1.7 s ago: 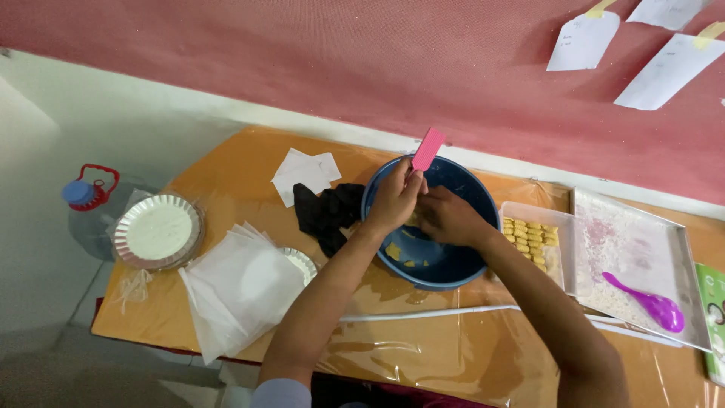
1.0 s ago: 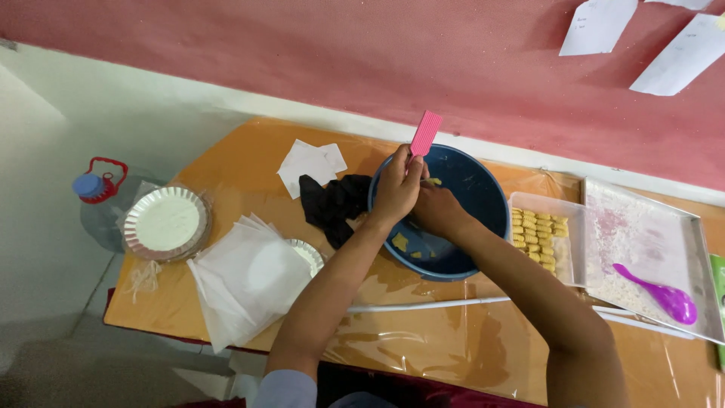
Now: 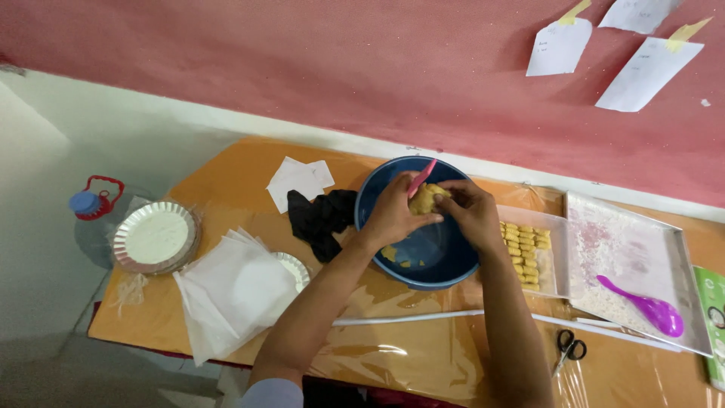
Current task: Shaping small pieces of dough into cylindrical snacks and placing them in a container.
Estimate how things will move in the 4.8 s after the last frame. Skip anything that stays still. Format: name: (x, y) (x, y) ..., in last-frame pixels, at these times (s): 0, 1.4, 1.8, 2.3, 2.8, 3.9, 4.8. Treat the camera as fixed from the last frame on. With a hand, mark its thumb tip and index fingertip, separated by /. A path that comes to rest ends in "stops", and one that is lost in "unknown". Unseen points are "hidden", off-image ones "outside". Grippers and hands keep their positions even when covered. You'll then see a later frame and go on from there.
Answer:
pink ridged plastic paddle: (420, 179) (429, 189) (423, 185) (415, 175) (402, 173) (401, 177) (423, 170)
large lump of yellow dough: (426, 199) (427, 204) (420, 204) (429, 224) stops
small piece of yellow dough: hidden hidden (458, 186) (441, 190) (431, 197) (433, 199) (449, 187)
left hand: (443, 219)/(414, 195) (428, 212)/(415, 204) (422, 214)/(408, 203) (425, 201)/(419, 194) (427, 196)/(401, 201) (435, 205)/(401, 207) (424, 184)/(418, 209)
right hand: (434, 198)/(438, 183) (444, 198)/(442, 191) (460, 187)/(459, 184) (439, 193)/(451, 189) (436, 198)/(437, 191) (446, 200)/(444, 194) (450, 194)/(457, 188)

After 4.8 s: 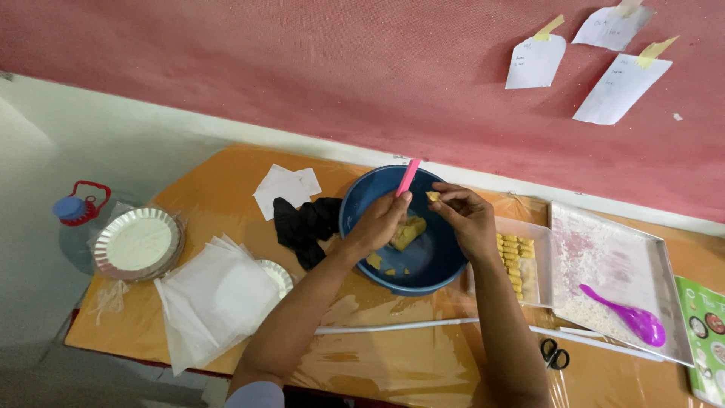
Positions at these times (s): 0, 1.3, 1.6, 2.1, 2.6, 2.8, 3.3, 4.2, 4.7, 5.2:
pink ridged plastic paddle: (407, 179) (427, 196) (425, 196) (433, 201) (431, 206) (433, 205) (432, 199) (448, 207) stops
small piece of yellow dough: (433, 196) hidden hidden (429, 209) (429, 211) (428, 209) (430, 206) (447, 213) stops
left hand: (408, 193)/(403, 217) (409, 209)/(416, 221) (408, 211)/(416, 221) (418, 218)/(425, 230) (421, 228)/(426, 217) (420, 227)/(426, 216) (419, 228)/(416, 213) (420, 228)/(427, 227) stops
right hand: (434, 203)/(440, 197) (427, 210)/(420, 212) (425, 213)/(418, 214) (427, 211)/(457, 176) (425, 216)/(435, 195) (423, 214)/(433, 194) (423, 209)/(419, 218) (438, 208)/(432, 219) stops

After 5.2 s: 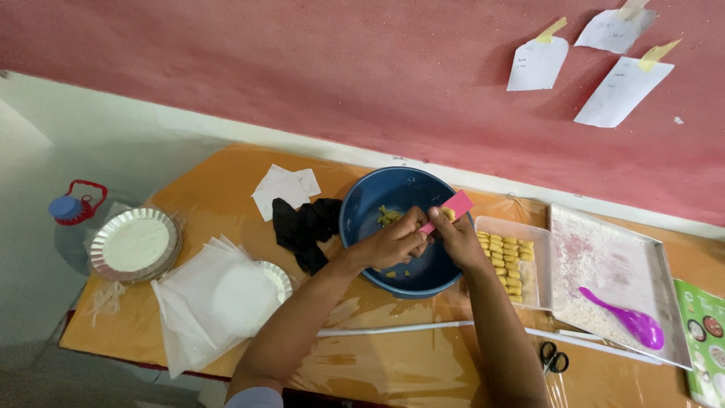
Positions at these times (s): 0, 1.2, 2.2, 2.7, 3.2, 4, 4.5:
pink ridged plastic paddle: (451, 209) (451, 206) (435, 198) stops
small piece of yellow dough: (449, 214) (447, 212) (431, 206) stops
left hand: (425, 231)/(430, 230) (422, 228)/(429, 227) (414, 221)/(420, 214) (414, 219)/(418, 214) (414, 222)/(419, 215) (419, 199)/(417, 228) (422, 206)/(411, 231)
right hand: (438, 211)/(436, 223) (444, 214)/(436, 230) (422, 210)/(435, 198) (429, 204)/(439, 200) (432, 206)/(456, 181) (430, 215)/(455, 182) (437, 217)/(456, 186)

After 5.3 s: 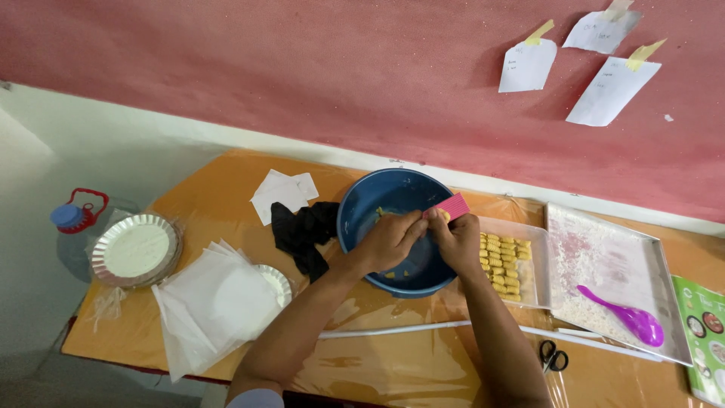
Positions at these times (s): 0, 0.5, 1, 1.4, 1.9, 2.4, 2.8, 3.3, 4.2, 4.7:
pink ridged plastic paddle: (447, 210) (449, 210) (447, 207) (447, 208) (448, 208) (441, 197) (426, 208) (403, 203) stops
small piece of yellow dough: (443, 215) (445, 216) (446, 212) (443, 214) (447, 214) (438, 204) (426, 211) (408, 207) (404, 206) (409, 204)
left hand: (424, 216)/(429, 230) (425, 217)/(424, 235) (424, 228)/(433, 225) (426, 226)/(426, 238) (427, 229)/(442, 223) (426, 226)/(426, 215) (402, 198)/(404, 196) (418, 216)/(409, 205) (419, 208)/(403, 203) (423, 208)/(410, 188)
right hand: (432, 209)/(433, 233) (441, 205)/(429, 224) (438, 208)/(433, 225) (442, 213)/(433, 227) (436, 212)/(432, 226) (434, 210)/(429, 217) (415, 219)/(415, 223) (417, 220)/(407, 223) (420, 216)/(407, 218) (424, 213)/(410, 217)

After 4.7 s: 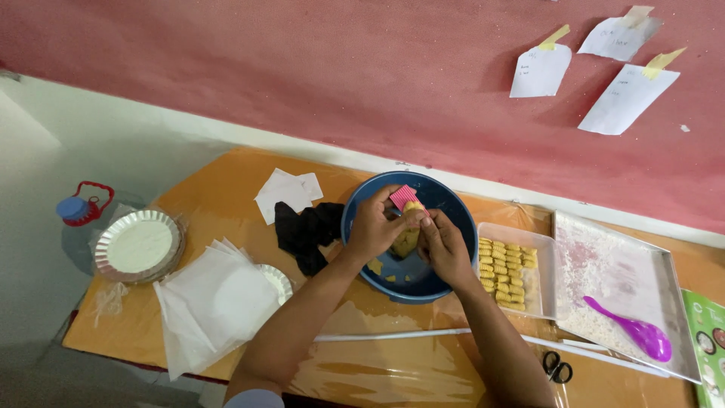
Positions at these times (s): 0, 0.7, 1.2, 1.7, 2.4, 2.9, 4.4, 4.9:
left hand: (427, 214)/(415, 193) (416, 206)/(408, 205) (416, 208)/(406, 206) (413, 205)/(406, 207) (407, 197)/(403, 206) (415, 201)/(406, 191) (409, 195)/(406, 190) (398, 187)/(404, 189)

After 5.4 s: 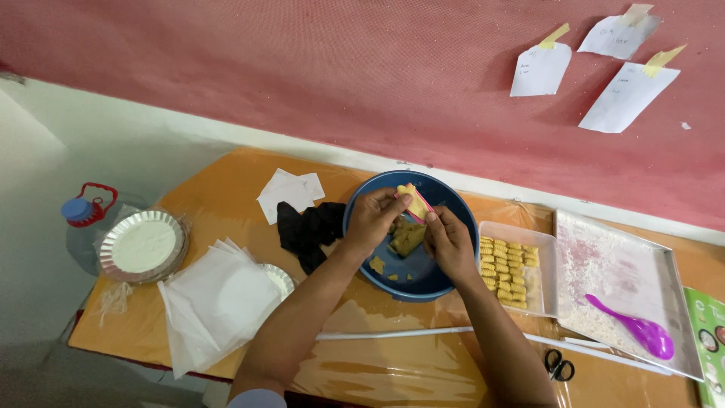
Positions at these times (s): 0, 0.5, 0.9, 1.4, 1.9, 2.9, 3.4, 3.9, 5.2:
pink ridged plastic paddle: (415, 205) (415, 206) (415, 206) (416, 203) (415, 204) (411, 201) (405, 196) (435, 225) (435, 225)
small piece of yellow dough: (412, 202) (413, 203) (414, 203) (415, 201) (415, 201) (410, 198) (402, 186) (431, 228) (435, 227)
left hand: (410, 197)/(409, 199) (419, 202)/(416, 210) (418, 204)/(414, 213) (423, 204)/(419, 207) (423, 206)/(416, 211) (427, 211)/(413, 203) (406, 194)/(413, 194) (429, 235)/(417, 240) (428, 232)/(423, 237)
right hand: (432, 214)/(418, 219) (433, 216)/(420, 225) (433, 216)/(419, 224) (432, 214)/(418, 222) (436, 218)/(420, 222) (434, 217)/(417, 217) (429, 218)/(434, 207) (442, 223)/(451, 224) (452, 212)/(450, 231)

